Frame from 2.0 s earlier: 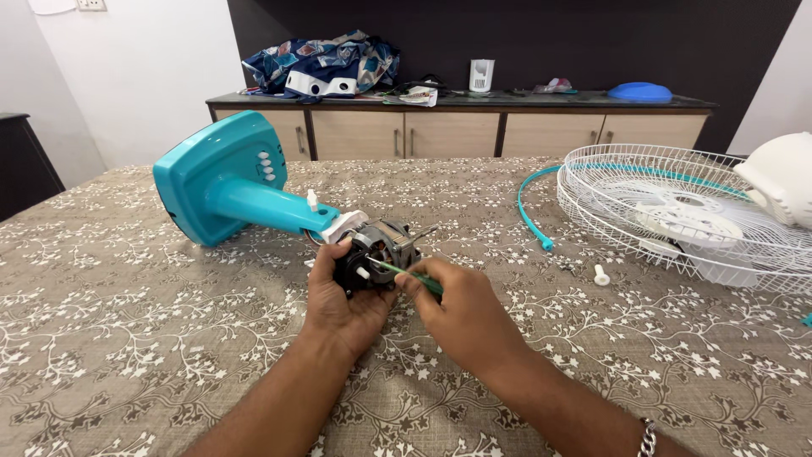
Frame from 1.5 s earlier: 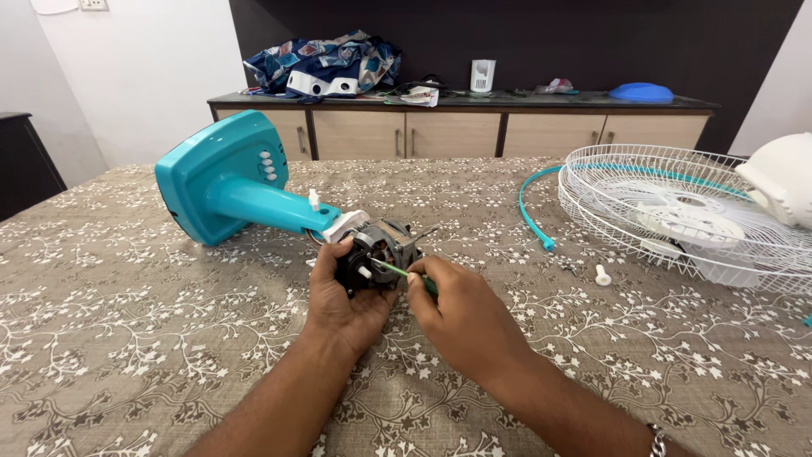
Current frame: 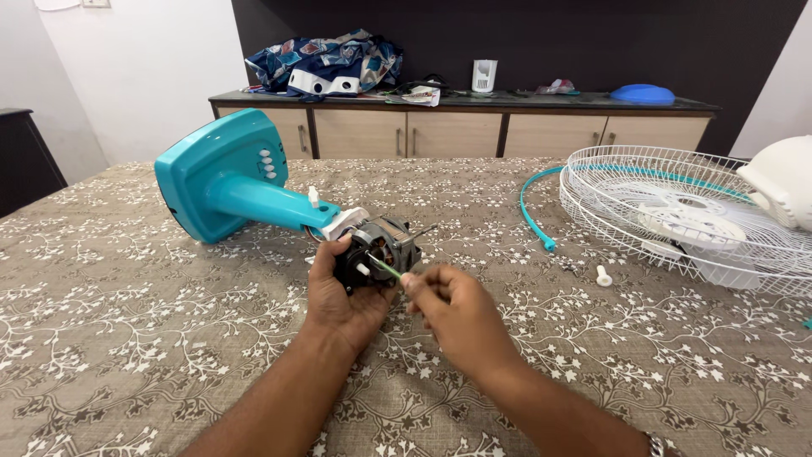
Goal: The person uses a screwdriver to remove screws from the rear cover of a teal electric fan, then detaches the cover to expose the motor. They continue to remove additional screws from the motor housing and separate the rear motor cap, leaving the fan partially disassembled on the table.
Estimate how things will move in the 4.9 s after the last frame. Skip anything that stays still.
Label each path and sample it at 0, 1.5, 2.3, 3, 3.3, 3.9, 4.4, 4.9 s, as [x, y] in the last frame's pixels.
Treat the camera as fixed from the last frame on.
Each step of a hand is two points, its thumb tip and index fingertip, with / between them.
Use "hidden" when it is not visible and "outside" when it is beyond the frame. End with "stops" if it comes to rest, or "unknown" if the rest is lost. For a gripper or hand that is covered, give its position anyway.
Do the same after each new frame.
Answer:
right hand: [411, 283]/[410, 298] [400, 294]/[397, 282] [410, 258]/[416, 272] [409, 267]/[413, 271] [401, 280]/[405, 267] [396, 275]/[409, 257] [401, 288]/[413, 276] [410, 274]/[417, 299]

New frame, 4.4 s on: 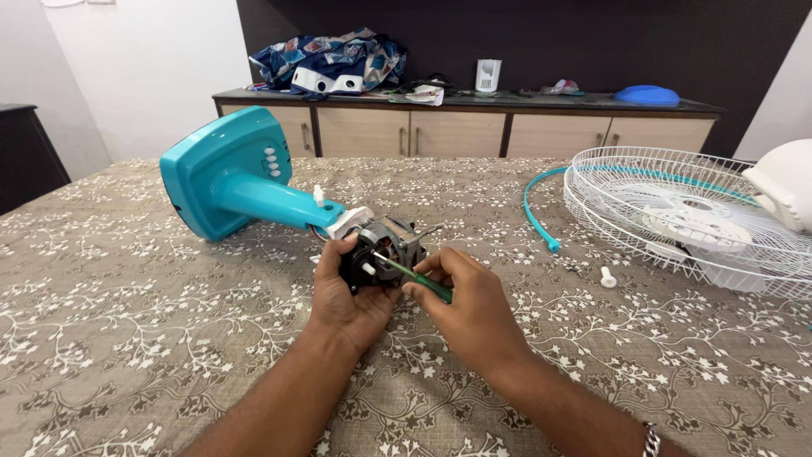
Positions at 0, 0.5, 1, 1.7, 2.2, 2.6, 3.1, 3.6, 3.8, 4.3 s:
green-handled screwdriver: [416, 278] [404, 272] [407, 271] [410, 269] [412, 271] [391, 303] [382, 306] [379, 307] [381, 308] [389, 304]
right hand: [406, 287]/[418, 276] [414, 273]/[421, 299] [416, 267]/[419, 277] [427, 265]/[425, 258] [413, 281]/[412, 275] [400, 301]/[391, 323] [394, 306]/[391, 332] [386, 307]/[379, 332] [391, 308]/[384, 327] [390, 308]/[392, 311]

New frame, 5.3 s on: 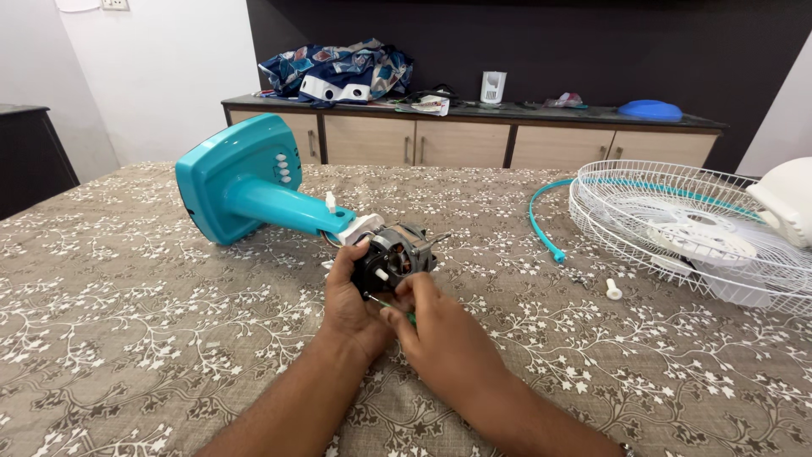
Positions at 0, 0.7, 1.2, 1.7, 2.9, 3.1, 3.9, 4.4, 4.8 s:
green-handled screwdriver: [397, 311] [403, 312] [387, 304] [393, 303] [409, 311] [389, 293] [391, 299] [407, 324] [405, 322]
left hand: [364, 243]/[388, 241] [362, 243]/[386, 237] [366, 239]/[388, 237] [365, 239]/[386, 236] [348, 235]/[396, 240] [363, 239]/[398, 238] [349, 256]/[378, 266] [366, 284]/[364, 277] [359, 290]/[357, 279]
right hand: [389, 309]/[403, 291] [389, 319]/[384, 305] [386, 312]/[385, 330] [401, 311]/[406, 323] [405, 299]/[381, 313] [394, 295]/[386, 313] [395, 301]/[385, 315] [398, 306]/[380, 307] [405, 302]/[395, 323]

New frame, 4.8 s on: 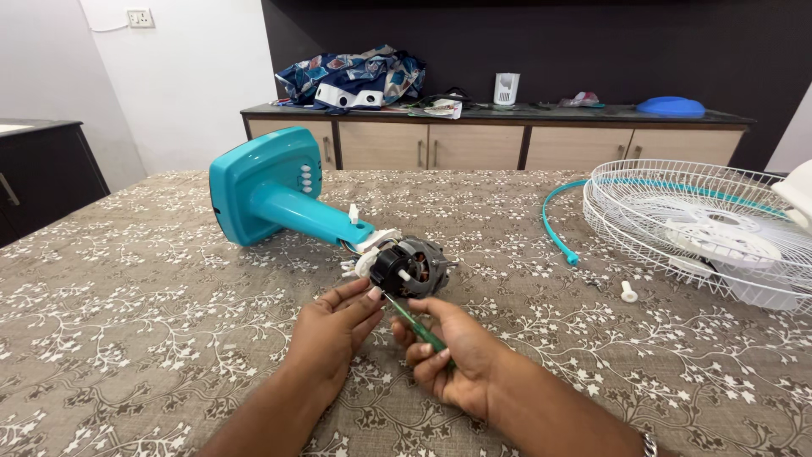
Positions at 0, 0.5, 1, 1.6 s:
green-handled screwdriver: [416, 326] [402, 304] [426, 328] [415, 315]
left hand: [371, 295]/[369, 284] [387, 303]/[375, 284] [390, 302]/[376, 284] [386, 295]/[371, 278]
right hand: [416, 307]/[406, 327] [411, 310]/[397, 326] [442, 303]/[417, 340] [430, 317]/[412, 341]

